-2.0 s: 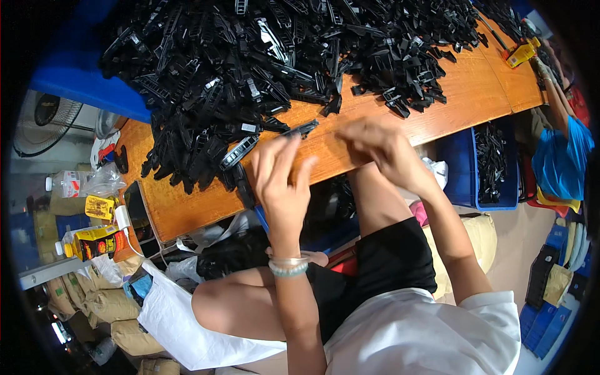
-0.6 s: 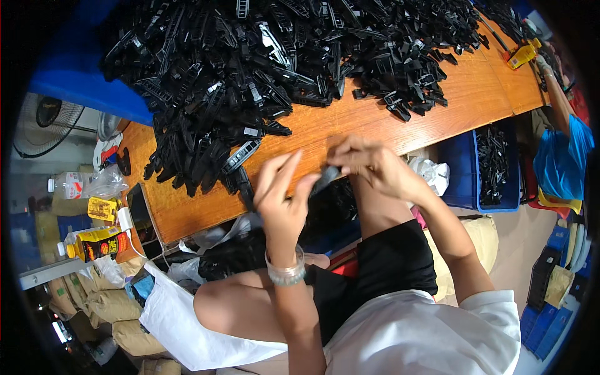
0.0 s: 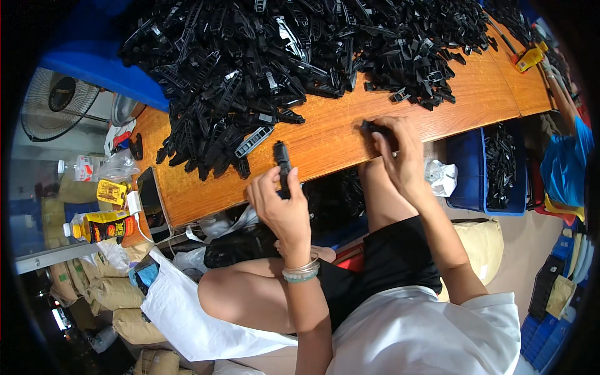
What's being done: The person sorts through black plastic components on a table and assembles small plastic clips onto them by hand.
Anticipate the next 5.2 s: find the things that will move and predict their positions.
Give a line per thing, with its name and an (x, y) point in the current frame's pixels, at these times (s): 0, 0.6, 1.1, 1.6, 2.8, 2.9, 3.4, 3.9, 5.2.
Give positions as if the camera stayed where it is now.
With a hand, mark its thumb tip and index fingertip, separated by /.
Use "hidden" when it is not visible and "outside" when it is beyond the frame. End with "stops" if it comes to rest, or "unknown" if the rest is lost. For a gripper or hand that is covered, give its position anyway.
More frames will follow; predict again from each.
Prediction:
long black plastic component: (282, 167) (314, 165) hidden hidden hidden hidden hidden hidden hidden
small black plastic clip: (377, 129) (331, 156) hidden hidden hidden hidden hidden hidden hidden
long black plastic component: (253, 142) (253, 142) (256, 138) (302, 147) hidden hidden hidden hidden hidden
long black plastic component: (288, 117) (288, 117) (288, 117) (288, 117) (290, 122) (300, 130) (323, 149) (322, 148) hidden
small black plastic clip: hidden hidden hidden hidden (371, 86) (371, 88) (350, 115) (338, 138) hidden
left hand: (292, 170)/(279, 171) (310, 176)/(303, 162) (272, 155)/(261, 136) (305, 151)/(294, 140) (316, 137)/(308, 124) (327, 148)/(314, 137) (309, 162)/(305, 149) (311, 160)/(308, 146) (182, 127)/(175, 121)
right hand: (377, 137)/(379, 123) (338, 164)/(330, 148) (403, 121)/(393, 103) (357, 133)/(355, 114) (374, 97)/(372, 82) (374, 97)/(373, 83) (354, 122)/(350, 104) (347, 144)/(335, 126) (257, 191)/(237, 175)

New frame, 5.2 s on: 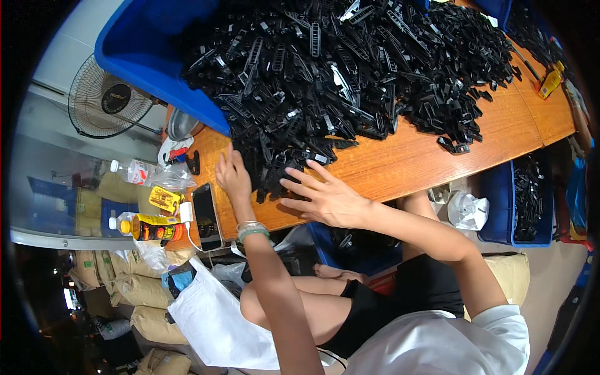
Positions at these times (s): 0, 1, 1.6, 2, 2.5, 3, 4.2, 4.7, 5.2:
heap of long black plastic components: (291, 98) (300, 110) (300, 121) (302, 123) (306, 123) (316, 120) stops
heap of small black plastic clips: (448, 89) (448, 89) (448, 89) (448, 89) (448, 89) (447, 98) (432, 117) stops
long black plastic component: hidden hidden (313, 203) (315, 196) (331, 197) (353, 197) (357, 197) (357, 198) (360, 212)
small black plastic clip: hidden hidden hidden hidden hidden hidden (480, 102) (374, 194) (370, 207)
left hand: (236, 151)/(229, 144) (254, 157)/(248, 147) (299, 216)/(290, 211) (315, 200)/(309, 195) (331, 200)/(324, 194) (340, 207)/(334, 197) (344, 206)/(339, 196) (346, 207)/(341, 197) (351, 214)/(346, 196)
right hand: (304, 215)/(288, 200) (326, 214)/(302, 187) (325, 207)/(304, 183) (327, 202)/(309, 165) (339, 208)/(318, 166) (459, 112)/(468, 89) (474, 108)/(475, 102) (377, 204)/(376, 184) (378, 213)/(374, 200)

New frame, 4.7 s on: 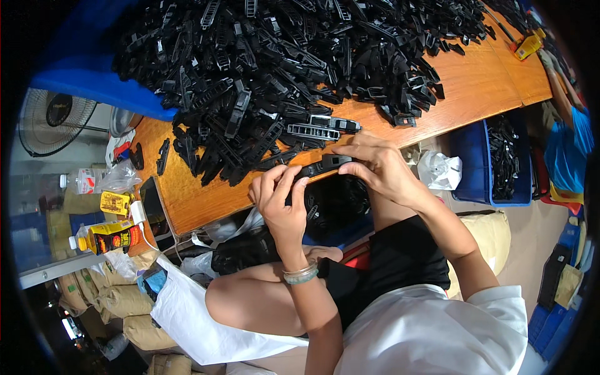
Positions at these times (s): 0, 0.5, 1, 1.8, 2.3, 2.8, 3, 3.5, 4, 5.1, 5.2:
long black plastic component: (317, 168) (321, 184) hidden hidden hidden hidden hidden hidden hidden hidden hidden
small black plastic clip: (337, 161) (334, 177) hidden hidden hidden hidden hidden hidden hidden hidden hidden
long black plastic component: (279, 157) (279, 157) (289, 157) (327, 166) (335, 178) hidden hidden hidden hidden hidden hidden
small black plastic clip: (404, 120) (404, 120) (400, 124) (351, 159) (350, 175) hidden hidden hidden hidden hidden hidden
long black plastic component: hidden hidden hidden (326, 139) (326, 139) (329, 147) (330, 145) (332, 161) (335, 165) hidden hidden
small black plastic clip: hidden hidden hidden hidden hidden (381, 128) (371, 132) (355, 155) (347, 161) hidden hidden
long black plastic component: (313, 132) (313, 132) (313, 132) (313, 132) (313, 132) (313, 132) (313, 132) (313, 132) (313, 132) (342, 133) (345, 132)
left hand: (306, 179)/(298, 169) (312, 187)/(304, 168) (282, 169)/(273, 157) (315, 175)/(308, 164) (330, 182)/(320, 162) (323, 165)/(318, 150) (322, 163)/(315, 148) (322, 173)/(319, 158) (332, 174)/(327, 157) (329, 127)/(325, 123) (327, 134)/(321, 129)
right hand: (341, 173)/(338, 150) (343, 183)/(337, 169) (408, 136)/(413, 125) (360, 167)/(357, 148) (359, 180)/(354, 164) (386, 141)/(385, 126) (369, 144)/(369, 123) (367, 159)/(358, 145) (357, 170)/(347, 154) (385, 144)/(388, 126) (386, 143)/(390, 126)

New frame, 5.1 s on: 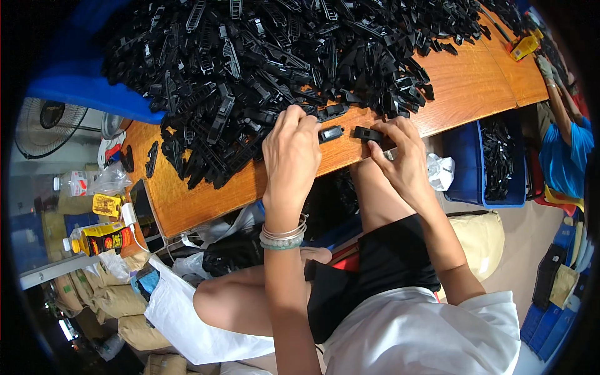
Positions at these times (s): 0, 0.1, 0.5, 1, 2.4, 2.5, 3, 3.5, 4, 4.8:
long black plastic component: (324, 136) (326, 136) (326, 148) (326, 150) hidden hidden hidden hidden hidden hidden
small black plastic clip: (367, 134) (367, 132) (351, 143) (339, 148) hidden hidden hidden hidden hidden hidden
long black plastic component: hidden hidden hidden hidden (322, 139) (322, 139) (322, 139) (330, 151) (329, 153) hidden
small black plastic clip: hidden hidden hidden hidden hidden hidden hidden (391, 106) (353, 152) hidden
left hand: (315, 128)/(312, 124) (313, 136)/(308, 130) (313, 158)/(310, 145) (317, 158)/(317, 145) (326, 173)/(323, 158) (325, 172)/(322, 158) (316, 166)/(307, 147) (319, 158)/(315, 142) (321, 162)/(317, 146) (348, 120)/(339, 109)
right hand: (373, 146)/(377, 127) (375, 144)/(378, 127) (362, 150)/(357, 133) (352, 159)/(345, 140) (362, 168)/(355, 144) (361, 170)/(354, 148) (370, 163)/(356, 142) (387, 107)/(384, 94) (357, 161)/(350, 141) (388, 125)/(381, 109)

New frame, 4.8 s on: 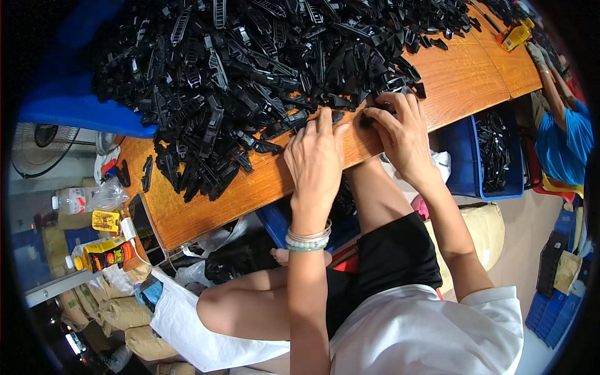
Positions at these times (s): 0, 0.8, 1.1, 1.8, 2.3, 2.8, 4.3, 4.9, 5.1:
long black plastic component: (326, 118) (323, 161) (329, 164) hidden hidden hidden hidden hidden hidden
small black plastic clip: (369, 118) (346, 151) (342, 160) hidden hidden hidden hidden hidden hidden
long black plastic component: (261, 144) (261, 144) (261, 144) (278, 151) (278, 161) (304, 164) hidden hidden hidden
long black plastic component: (285, 125) (285, 125) (285, 125) (285, 125) (285, 125) (285, 125) (305, 156) (305, 160) (305, 167)
small black plastic clip: hidden hidden hidden hidden hidden hidden (338, 123) (325, 153) (319, 162)
left hand: (339, 125)/(329, 114) (308, 174)/(307, 159) (317, 173)/(318, 159) (285, 162)/(289, 149) (279, 173)/(262, 166) (292, 175)/(287, 164) (294, 165)/(291, 151) (300, 172)/(296, 157) (302, 173)/(297, 157)
right hand: (380, 127)/(372, 111) (358, 162)/(351, 143) (355, 171)/(342, 150) (337, 123)/(337, 110) (333, 130)/(323, 114) (335, 138)/(331, 118) (338, 139)/(337, 119) (336, 162)/(330, 147) (337, 166)/(328, 151)

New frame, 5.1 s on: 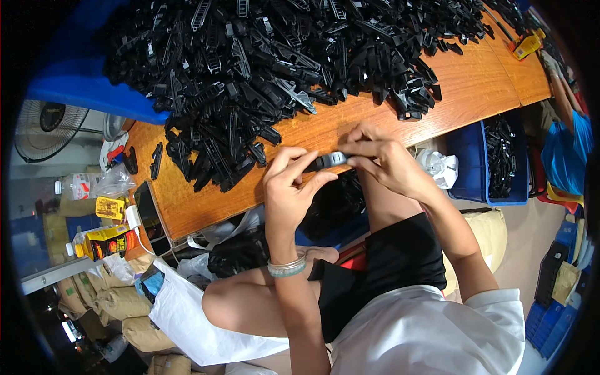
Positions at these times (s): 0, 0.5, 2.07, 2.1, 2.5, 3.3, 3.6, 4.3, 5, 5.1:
long black plastic component: (296, 97) (301, 108) (334, 163) (332, 162) hidden hidden hidden hidden hidden hidden
small black plastic clip: hidden (349, 103) (348, 159) (344, 158) hidden hidden hidden hidden hidden hidden
long black plastic component: hidden hidden (319, 99) (319, 99) (321, 100) (327, 153) (331, 157) hidden hidden hidden
small black plastic clip: hidden hidden (339, 121) (339, 121) (337, 125) (353, 137) (349, 150) hidden hidden hidden
long black plastic component: hidden hidden hidden hidden hidden (306, 130) (306, 130) (309, 144) (318, 152) (322, 153)
small black plastic clip: hidden hidden hidden hidden hidden (365, 100) (365, 100) (358, 107) stops
left hand: (317, 169)/(312, 153) (313, 130)/(318, 114) (322, 171)/(319, 158) (324, 171)/(320, 158) (319, 122)/(317, 101) (321, 163)/(317, 150) (321, 168)/(319, 153) (309, 153)/(305, 144) (307, 162)/(298, 153) (314, 164)/(305, 154)
right hand: (352, 163)/(344, 148) (344, 123)/(339, 103) (359, 165)/(352, 148) (356, 166)/(349, 150) (344, 137)/(338, 115) (363, 140)/(351, 118) (361, 157)/(353, 138) (370, 112)/(366, 91) (363, 128)/(362, 110) (366, 129)/(366, 113)

